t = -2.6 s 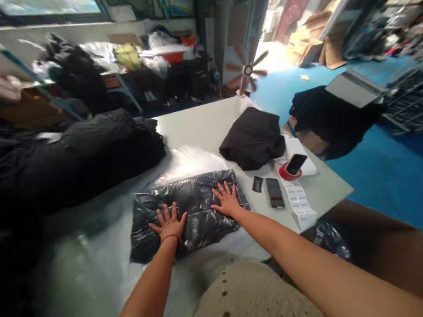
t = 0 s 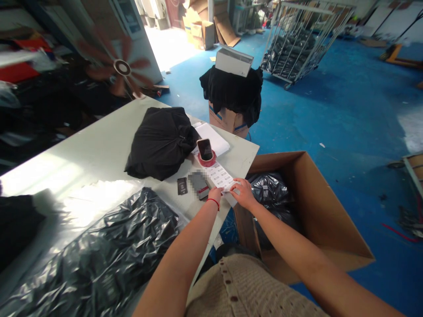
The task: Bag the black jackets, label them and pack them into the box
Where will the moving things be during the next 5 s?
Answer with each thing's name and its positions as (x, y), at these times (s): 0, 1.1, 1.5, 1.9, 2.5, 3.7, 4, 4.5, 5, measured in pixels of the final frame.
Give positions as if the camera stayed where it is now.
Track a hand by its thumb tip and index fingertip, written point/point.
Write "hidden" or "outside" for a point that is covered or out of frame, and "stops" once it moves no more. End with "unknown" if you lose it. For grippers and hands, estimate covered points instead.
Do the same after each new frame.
black jacket sealed in clear bag: (93, 262) (93, 262) (93, 262) (93, 262) (93, 262) (101, 288) (141, 271) (234, 241) (301, 228)
small white label sticker: (226, 190) (119, 265) (105, 270) (109, 272) (113, 270) (105, 282) (142, 270) (236, 247) (312, 233)
left hand: (223, 189)/(224, 186) (111, 276)/(114, 277) (100, 279)/(105, 279) (101, 282)/(107, 282) (107, 277)/(110, 281) outside (68, 298)/(81, 293) (195, 233)/(195, 232) (280, 219)/(275, 217)
right hand: (231, 192)/(231, 191) (121, 261)/(122, 256) (114, 261)/(111, 258) (116, 264)/(114, 263) (116, 267)/(119, 259) (152, 229)/(159, 224) (192, 235)/(198, 230) (282, 242)/(283, 238) (351, 230)/(350, 227)

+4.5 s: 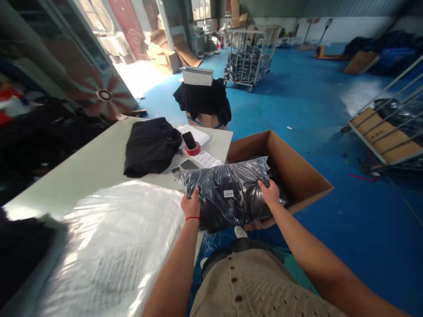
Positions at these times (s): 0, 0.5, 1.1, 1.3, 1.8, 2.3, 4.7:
black jacket sealed in clear bag: (228, 194) (278, 178) (275, 191) (275, 191) hidden hidden hidden
small white label sticker: (229, 194) (284, 175) hidden hidden hidden hidden hidden
folded black jacket with hang tag: outside outside outside outside outside outside (109, 294)
left hand: (196, 188)/(197, 193) (259, 172)/(256, 174) (250, 181)/(241, 179) (229, 187)/(220, 186) (119, 289)/(111, 293) unknown
right hand: (260, 181)/(262, 181) (308, 164)/(309, 165) (274, 173)/(278, 166) (249, 175)/(250, 168) (161, 232)/(157, 222) (16, 294)/(15, 283) (73, 260)/(78, 246)

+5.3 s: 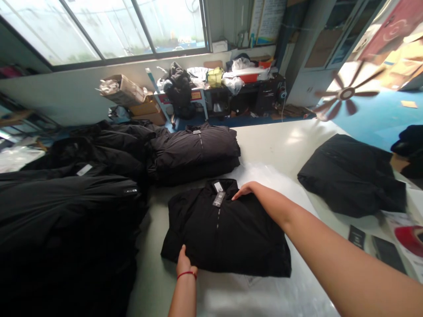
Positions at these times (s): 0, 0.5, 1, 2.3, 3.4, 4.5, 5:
folded black jacket with hang tag: (223, 231) (239, 243) (269, 249) (252, 244) (257, 241) (254, 240) (247, 241)
right hand: (233, 200)/(237, 197) (260, 219)/(257, 213) unknown

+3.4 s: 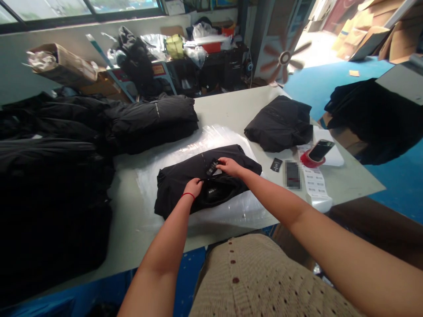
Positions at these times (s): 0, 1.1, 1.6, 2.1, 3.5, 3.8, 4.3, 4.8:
folded black jacket with hang tag: (206, 180) (205, 181) (204, 186) (198, 188) (215, 185) (220, 183) (247, 171) (249, 181)
left hand: (202, 182)/(204, 184) (173, 192)/(166, 192) unknown
right hand: (216, 168)/(215, 167) (237, 168)/(243, 159) (240, 168)/(244, 166) (236, 165)/(239, 162) (206, 166)/(215, 157) (222, 165)/(224, 160) (250, 157)/(255, 154) (253, 167)/(256, 162)

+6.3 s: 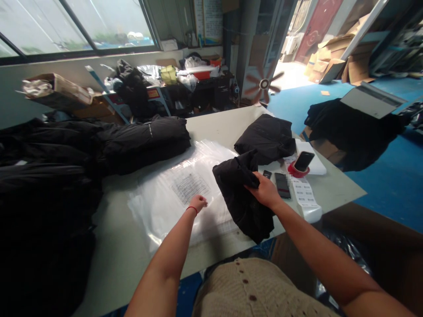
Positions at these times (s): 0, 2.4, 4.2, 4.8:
folded black jacket with hang tag: (245, 194) (218, 214) (216, 196) (209, 199)
clear plastic bag: (188, 194) (179, 183) hidden hidden
left hand: (206, 201)/(206, 202) (180, 177)/(181, 178) unknown
right hand: (246, 184)/(247, 178) (215, 217)/(207, 209) (221, 189)/(216, 183) (215, 195)/(208, 189)

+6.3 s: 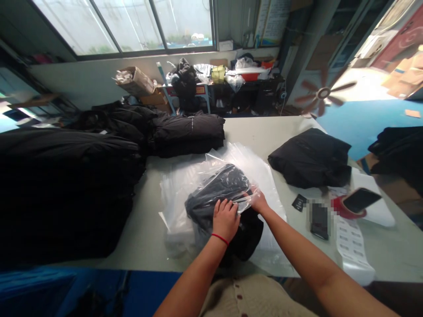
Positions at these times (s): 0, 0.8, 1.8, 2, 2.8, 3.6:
folded black jacket with hang tag: (225, 211) (223, 217) (236, 211) (231, 212) (221, 208) (221, 208)
clear plastic bag: (215, 192) (218, 194) (224, 194) (225, 197) (218, 196) (221, 193)
left hand: (237, 214)/(238, 205) (195, 227)/(175, 227) (186, 215)/(195, 205) (180, 220)/(184, 209) (180, 218)/(180, 204) (189, 218)/(194, 210)
right hand: (244, 192)/(248, 188) (264, 191)/(260, 188) (195, 211)/(195, 199) (191, 218)/(192, 204) (203, 244)/(200, 234) (280, 210)/(280, 206)

